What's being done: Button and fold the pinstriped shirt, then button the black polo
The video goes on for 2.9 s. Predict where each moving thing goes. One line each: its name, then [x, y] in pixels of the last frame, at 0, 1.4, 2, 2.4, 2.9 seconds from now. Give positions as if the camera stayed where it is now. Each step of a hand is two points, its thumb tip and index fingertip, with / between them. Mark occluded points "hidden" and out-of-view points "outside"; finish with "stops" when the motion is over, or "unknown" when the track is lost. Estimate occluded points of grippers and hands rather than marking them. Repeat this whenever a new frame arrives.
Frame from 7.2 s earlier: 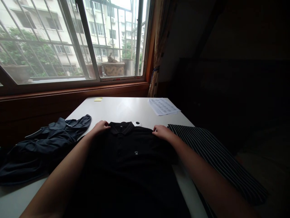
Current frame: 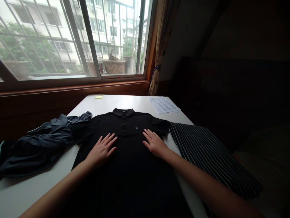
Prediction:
black polo shirt: [125, 151] [124, 163] [124, 160] [123, 149] [124, 141]
left hand: [115, 148]/[118, 138] [62, 200]/[69, 182] [96, 144]/[96, 136] [101, 133]/[100, 127] [104, 126]/[103, 121]
right hand: [144, 141]/[143, 132] [179, 171]/[168, 160] [145, 140]/[146, 133] [144, 129]/[146, 124] [144, 123]/[145, 118]

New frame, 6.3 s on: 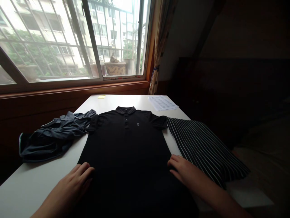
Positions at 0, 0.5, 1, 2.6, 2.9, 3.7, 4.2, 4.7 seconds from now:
black polo shirt: [127, 150] [127, 152] [127, 153] [128, 148] [128, 148] [126, 145] stops
right hand: [173, 170]/[168, 169] [178, 180]/[177, 182] [170, 170]/[171, 170] [166, 120]/[168, 117] [167, 119]/[169, 114] [169, 123]/[170, 117] [168, 123]/[170, 116] [167, 121]/[172, 113]

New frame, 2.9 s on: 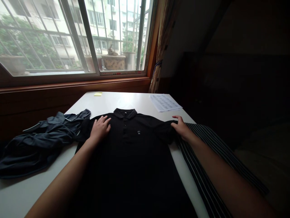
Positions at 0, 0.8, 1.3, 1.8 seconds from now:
left hand: [111, 125]/[111, 118] [150, 121]/[146, 116] [153, 128]/[151, 121] [151, 123]/[151, 117]

